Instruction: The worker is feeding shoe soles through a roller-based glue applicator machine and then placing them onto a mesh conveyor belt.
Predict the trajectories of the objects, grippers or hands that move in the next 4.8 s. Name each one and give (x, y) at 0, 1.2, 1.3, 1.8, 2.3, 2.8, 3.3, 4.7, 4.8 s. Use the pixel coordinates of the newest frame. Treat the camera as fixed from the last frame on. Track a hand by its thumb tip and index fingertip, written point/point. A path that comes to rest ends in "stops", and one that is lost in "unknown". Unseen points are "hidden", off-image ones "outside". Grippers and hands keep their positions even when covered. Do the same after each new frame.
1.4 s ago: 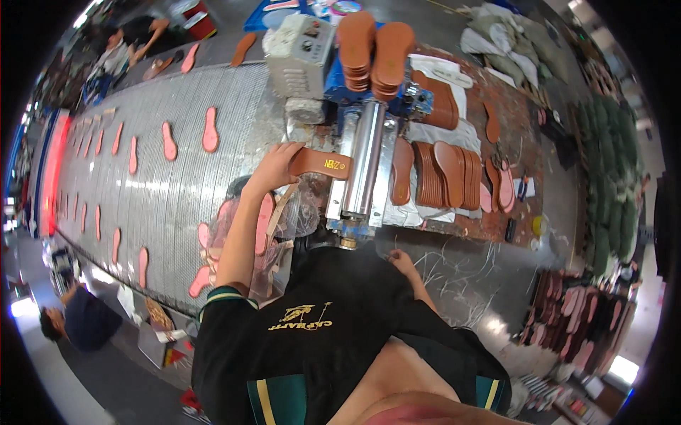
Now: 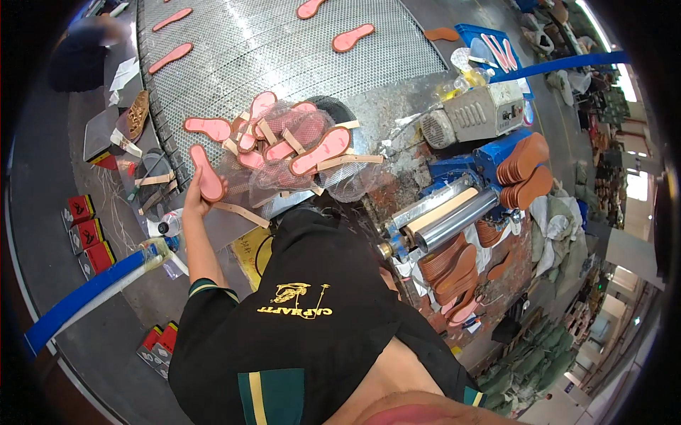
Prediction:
brown sole with pink underside: (206, 173) (197, 145) (197, 145) (206, 145) (223, 140) (221, 148) (219, 160) stops
brown sole with pink underside: (527, 155) (527, 155) (527, 155) (527, 155) (527, 155) (527, 155) (535, 155) (421, 165) (409, 140)
left hand: (196, 167)/(214, 169) (199, 147)/(213, 155) (208, 149)/(214, 158) (201, 151)/(198, 136) (218, 151)/(212, 144) (219, 149)/(221, 144) (219, 116)/(219, 119) (395, 145)/(431, 142) (374, 143)/(395, 129)
right hand: (373, 269)/(371, 268) (370, 266)/(369, 268) (369, 266)/(368, 267) (370, 274)/(368, 270) (375, 273)/(371, 276) (523, 220)/(530, 213) (531, 168)/(542, 172) (365, 281)/(362, 282) (365, 285)/(362, 286)

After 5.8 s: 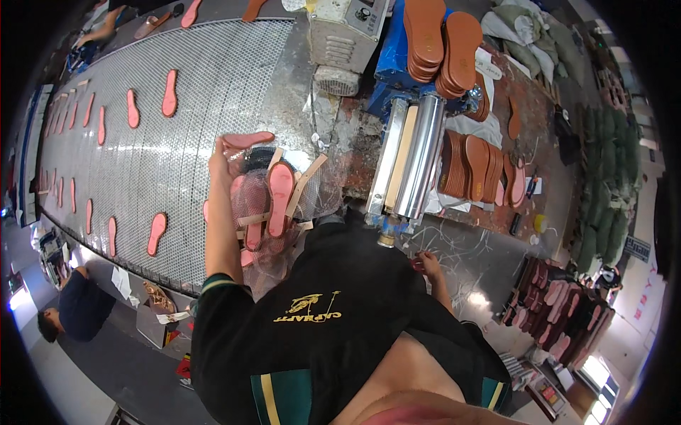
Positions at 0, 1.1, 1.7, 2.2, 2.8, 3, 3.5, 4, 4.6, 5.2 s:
brown sole with pink underside: (247, 139) (221, 114) (206, 88) (214, 88) (187, 86) stops
brown sole with pink underside: (462, 48) (462, 48) (462, 48) (462, 48) (467, 50) (478, 49) (453, 174) (397, 159) (282, 183) (255, 133)
left hand: (219, 138)/(235, 143) (224, 112)/(233, 111) (213, 90)/(211, 94) (205, 115)/(192, 111) (262, 130)/(264, 131) (299, 166)/(301, 165) (342, 167)/(346, 147) (364, 171)/(386, 135) (270, 182)/(280, 179) (229, 145)/(247, 144)
right hand: (420, 252)/(415, 254) (410, 267)/(409, 269) (407, 272)/(408, 270) (450, 276)/(448, 278) (457, 85)/(482, 78) (481, 83)/(491, 75) (493, 189)/(488, 184) (437, 206)/(430, 204) (414, 235)/(411, 238) (411, 241)/(407, 243)

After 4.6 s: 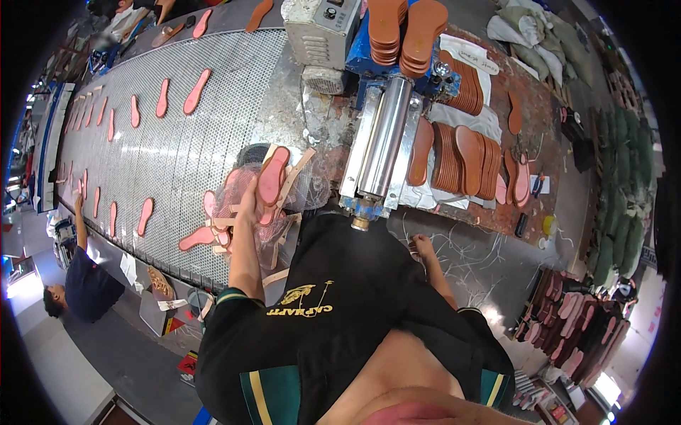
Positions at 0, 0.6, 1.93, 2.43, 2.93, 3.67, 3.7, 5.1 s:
brown sole with pink underside: (198, 238) (198, 238) (168, 235) (163, 228) stops
brown sole with pink underside: (272, 176) (249, 132) (213, 92) stops
brown sole with pink underside: (385, 19) (385, 19) (385, 19) (385, 19) (385, 19) hidden hidden (405, 148)
left hand: (260, 175)/(272, 173) (226, 142)/(243, 142) (210, 231)/(205, 232) (206, 226)/(201, 225) (215, 212)/(222, 220) (220, 203)/(225, 201) (218, 205)/(224, 205) (355, 152)/(371, 116)
right hand: (412, 235)/(410, 239) (408, 241)/(404, 244) (404, 221)/(403, 224) (400, 235)/(401, 235) (412, 232)/(410, 234) (432, 218)/(431, 224) (437, 210)/(436, 215) (425, 179)/(441, 157)

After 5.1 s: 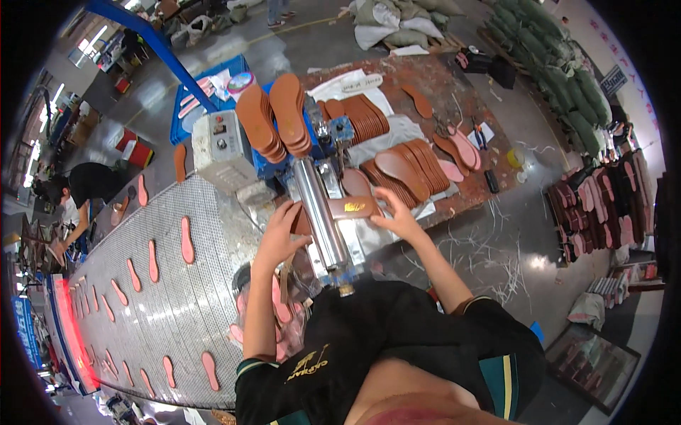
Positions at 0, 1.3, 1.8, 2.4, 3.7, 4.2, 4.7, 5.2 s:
brown sole with pink underside: (340, 209) (240, 382) (210, 371) stops
brown sole with pink underside: (256, 119) (256, 119) (256, 119) (255, 116) (354, 155) (350, 215) (290, 236) (261, 292)
left hand: (308, 238)/(300, 204) (247, 384)/(243, 372) (255, 358)/(260, 359) (288, 299)/(292, 301) (278, 255)/(279, 254) (313, 247)/(306, 207) (274, 257)/(270, 224) (245, 303)/(259, 294)
right hand: (375, 220)/(376, 193) (393, 253)/(392, 254) (402, 197)/(402, 198) (264, 145)/(273, 125) (408, 139)/(401, 140) (389, 193)/(382, 193) (387, 255)/(388, 260) (396, 270)/(397, 273)

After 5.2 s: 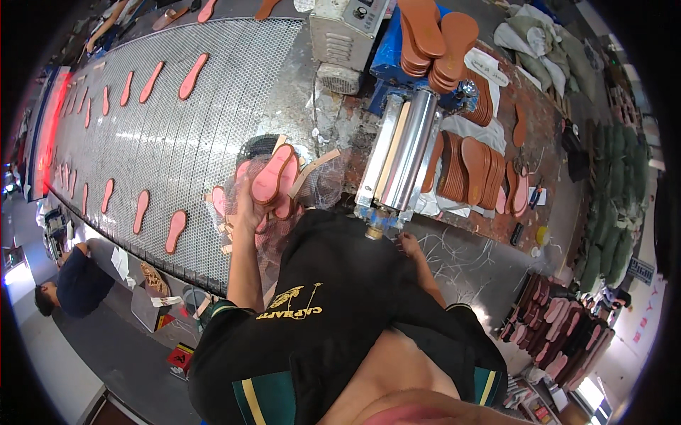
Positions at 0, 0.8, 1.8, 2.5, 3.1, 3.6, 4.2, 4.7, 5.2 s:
brown sole with pink underside: (272, 174) (231, 83) stops
brown sole with pink underside: (473, 169) (473, 169) (473, 169) (473, 169) (473, 169) (471, 166) (465, 171) (450, 164) (399, 143)
left hand: (250, 176)/(269, 174) (220, 133)/(229, 133) (307, 166)/(311, 169) (316, 164)/(318, 165) (320, 166)/(322, 162) (320, 164)/(322, 166) (357, 134)/(362, 122) (379, 151)/(397, 119) (373, 151)/(385, 115)
right hand: (396, 234)/(394, 237) (448, 228)/(445, 226) outside outside outside (466, 181)/(488, 176) (473, 196)/(486, 180) (464, 186)/(470, 162) (431, 204)/(438, 190)

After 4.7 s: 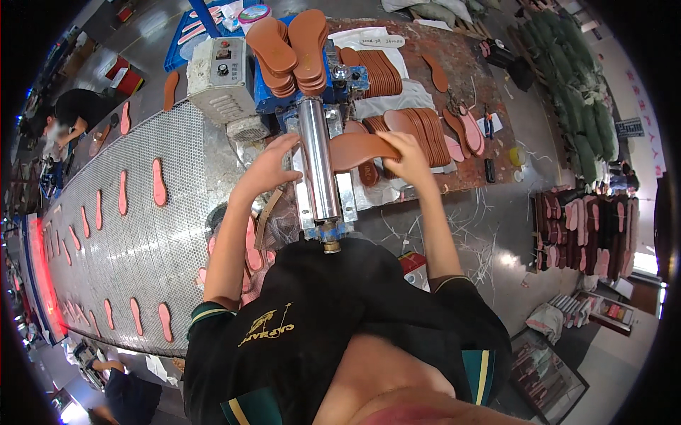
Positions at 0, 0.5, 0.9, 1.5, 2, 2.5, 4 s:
brown sole with pink underside: (360, 150) (292, 163) (221, 198) (161, 336) (164, 344) stops
brown sole: (271, 45) (271, 45) (271, 45) (271, 45) (271, 45) (264, 44) (279, 101)
left hand: (298, 174)/(299, 138) (295, 177)/(288, 141) (251, 210)/(244, 190) (194, 318)/(194, 308) (203, 312)/(204, 313) (251, 240)/(254, 235) (287, 94)/(289, 85)
right hand: (396, 159)/(386, 135) (384, 191)/(383, 175) (384, 235)/(379, 232) (388, 211)/(387, 213) (400, 71)/(395, 64) (278, 59)/(286, 37) (398, 183)/(394, 175)

